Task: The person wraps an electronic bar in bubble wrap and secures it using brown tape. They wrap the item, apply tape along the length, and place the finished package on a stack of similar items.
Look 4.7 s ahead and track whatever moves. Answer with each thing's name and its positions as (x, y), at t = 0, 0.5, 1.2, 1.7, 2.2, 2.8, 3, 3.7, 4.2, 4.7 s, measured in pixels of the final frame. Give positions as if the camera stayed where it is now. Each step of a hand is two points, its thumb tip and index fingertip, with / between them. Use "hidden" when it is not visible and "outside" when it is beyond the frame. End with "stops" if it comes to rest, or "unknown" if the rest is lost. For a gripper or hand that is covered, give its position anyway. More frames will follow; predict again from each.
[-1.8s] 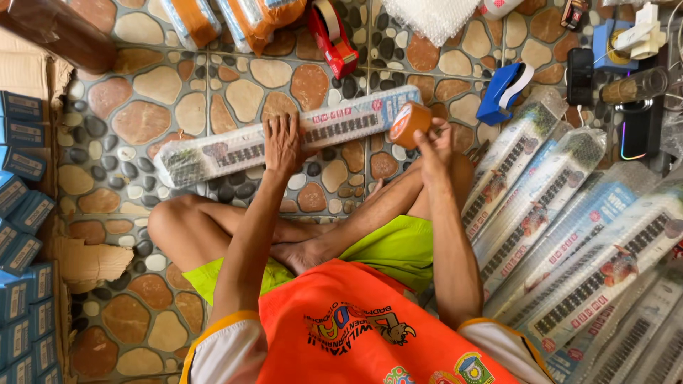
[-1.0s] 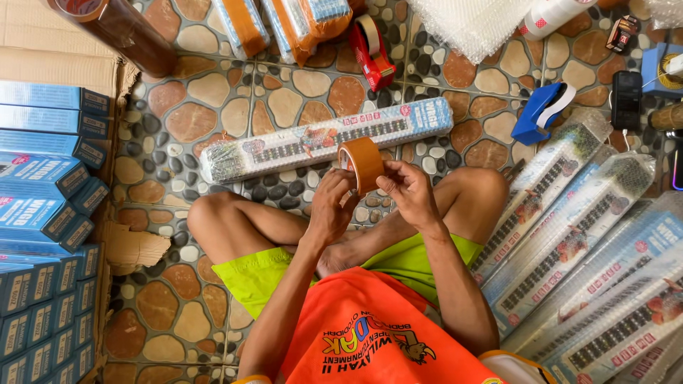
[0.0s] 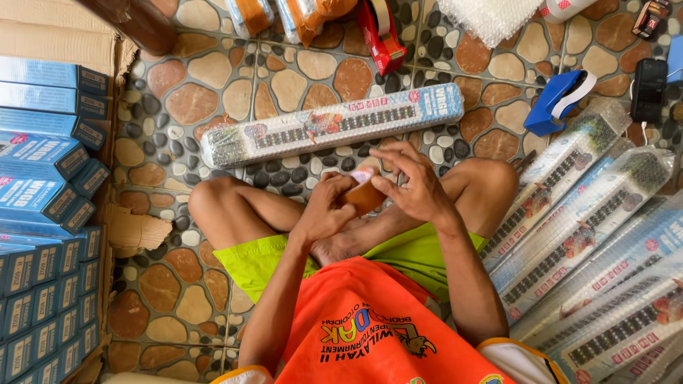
brown tape roll: (363, 192) (355, 166) (348, 170) (359, 166) (361, 170) (366, 172) (369, 176) (365, 173) (359, 171) (390, 163)
left hand: (353, 207)/(352, 202) (369, 194)/(349, 197) (371, 198)/(354, 206) (380, 194)/(362, 200) (382, 198)/(366, 204) (386, 200)/(373, 208) (389, 202)/(374, 210) (383, 201)/(377, 199) (377, 196)/(368, 195) (320, 152)/(303, 111)
right hand: (372, 180)/(372, 153) (368, 179)/(371, 178) (376, 176)/(387, 140) (388, 172)/(422, 132) (387, 177)/(415, 129) (396, 181)/(430, 135) (398, 183)/(420, 137) (403, 174)/(399, 170) (384, 179)/(383, 175) (398, 170)/(403, 168)

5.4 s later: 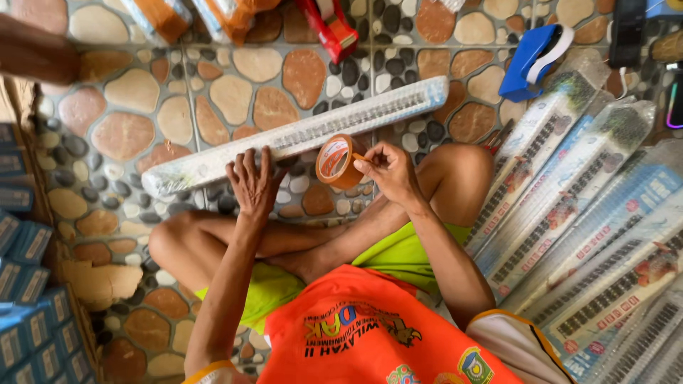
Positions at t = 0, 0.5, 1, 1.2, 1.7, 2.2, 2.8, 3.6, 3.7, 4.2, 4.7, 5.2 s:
long bubble-wrapped light bar box: (297, 137) (300, 139) (300, 139) (300, 139) (303, 148) (301, 145) (256, 113) (237, 151) (243, 151) (246, 155) (243, 148) (236, 147)
brown tape roll: (340, 162) (317, 178) (67, 235) (70, 226) (112, 210) (109, 203) (137, 177) (130, 178) (109, 181) (84, 196) (439, 104) (391, 137)
left hand: (286, 167)/(265, 150) (337, 215)/(312, 189) (102, 231)/(69, 225) (107, 217)/(78, 220) (147, 193)/(144, 174) (143, 178)/(144, 174) (89, 156)/(102, 170) (88, 187)/(107, 179) (97, 189)/(117, 181) (126, 199)/(114, 170) (121, 196)/(103, 166) (290, 183)/(293, 136)
right hand: (355, 164)/(365, 160) (340, 173)/(347, 171) (510, 76)/(516, 81) (482, 81)/(489, 87) (444, 103)/(440, 97) (449, 73)/(451, 80) (408, 96)/(426, 96) (165, 154)/(166, 117) (95, 205)/(68, 161) (64, 219)/(101, 194) (407, 121)/(441, 96) (367, 141)/(384, 136)

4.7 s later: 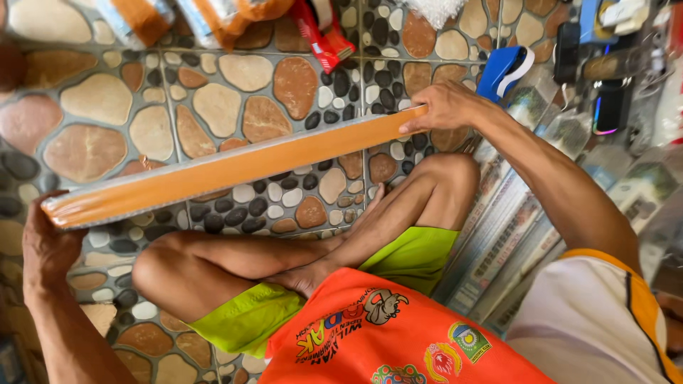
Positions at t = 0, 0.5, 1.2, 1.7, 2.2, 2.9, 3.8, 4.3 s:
long bubble-wrapped light bar box: (240, 166) (222, 168) (200, 171) (196, 187) (170, 191) (156, 188) (144, 183) (170, 165)
brown tape roll: (429, 115) (382, 146) (388, 157) (379, 186) stops
red utility knife: hidden (489, 149) (489, 149) (489, 149) (429, 167) (353, 190) (416, 112) (416, 112)
red tape dispenser: (323, 32) (323, 32) (323, 32) (323, 32) (323, 32) (323, 32) (323, 32) (416, 31)
left hand: (87, 225)/(62, 193) (278, 196)/(281, 148) (330, 177)/(343, 142) (326, 204)/(336, 187) (332, 204)/(336, 190) (328, 203)/(334, 189) (330, 196)/(322, 185) (339, 146)/(341, 138)
right hand: (401, 132)/(434, 109) (362, 153)/(374, 145) (368, 162)/(384, 156) (360, 181)/(362, 174) (465, 143)/(469, 137) (374, 212)/(368, 204) (325, 78)/(354, 38) (378, 65)/(387, 50)

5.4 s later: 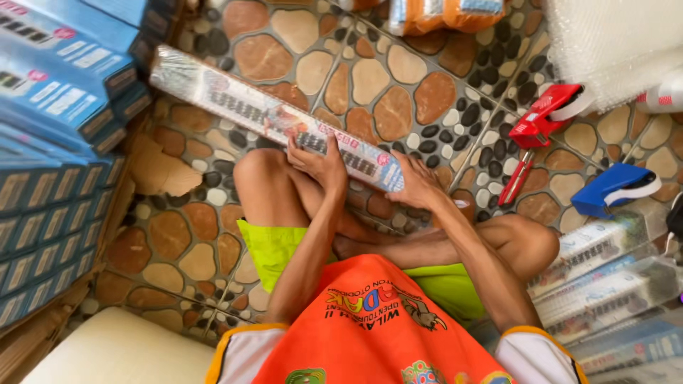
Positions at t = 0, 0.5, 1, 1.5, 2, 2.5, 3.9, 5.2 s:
long bubble-wrapped light bar box: (280, 119) (352, 138) outside outside stops
long bubble-wrapped light bar box: outside outside outside outside outside (577, 270) (330, 105) (349, 97)
left hand: (333, 137)/(290, 137) (354, 122)/(335, 127) (350, 110)/(341, 92) (359, 143)/(358, 127) (341, 131)/(341, 122) (364, 145)/(364, 134) (274, 63)/(253, 63) (277, 71)/(254, 60)
right hand: (386, 198)/(392, 150) (399, 278)/(435, 211) (380, 16)/outside (536, 206)/(556, 200) (612, 354)/(648, 381) (535, 299)/(582, 271) (251, 43)/(248, 38) (247, 54)/(252, 48)

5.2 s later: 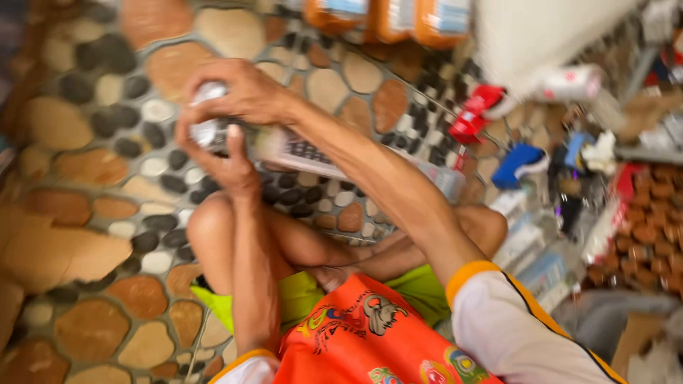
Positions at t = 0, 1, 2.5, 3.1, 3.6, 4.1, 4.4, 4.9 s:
long bubble-wrapped light bar box: (331, 158) (357, 167) (360, 167) (357, 155) (361, 161) (359, 154) (361, 158) (387, 171)
left hand: (230, 132)/(189, 116) (229, 120)/(217, 114) (243, 125)/(239, 127) (214, 121)/(211, 118) (221, 123)/(221, 128) (209, 142)/(194, 143) (217, 118)/(208, 98) (303, 130)/(298, 121)
right hand: (187, 117)/(188, 104) (432, 90)/(446, 93) (234, 96)/(246, 80) (449, 85)/(451, 85) (432, 116)/(439, 116) (221, 122)/(230, 122) (224, 133)/(250, 87) (442, 95)/(449, 89)

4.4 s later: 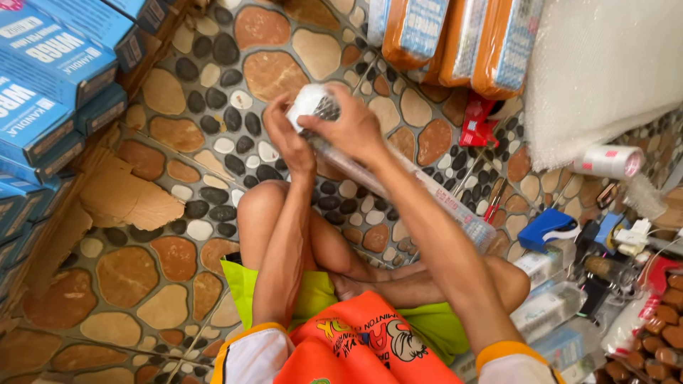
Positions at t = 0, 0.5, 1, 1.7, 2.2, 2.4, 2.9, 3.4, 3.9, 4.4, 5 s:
long bubble-wrapped light bar box: (400, 176) (427, 194) (433, 199) (441, 201) (405, 189) (340, 177) (371, 180) (444, 192) (440, 198) (443, 197) (463, 173)
left hand: (288, 112)/(283, 95) (354, 140)/(351, 132) (353, 142)/(350, 137) (360, 149)/(355, 141) (300, 129)/(316, 116) (244, 97)/(222, 105) (450, 209)/(448, 186) (494, 209)/(507, 171) (484, 195)/(480, 191) (480, 194)/(480, 193) (511, 160)/(494, 156)
right hand: (293, 123)/(321, 92) (484, 138)/(492, 134) (500, 143)/(500, 147) (357, 137)/(367, 150) (383, 171)/(390, 154) (411, 216)/(414, 213) (442, 206)/(434, 217) (475, 209)/(463, 202) (482, 210)/(477, 209) (481, 214)/(481, 202) (499, 164)/(500, 159)

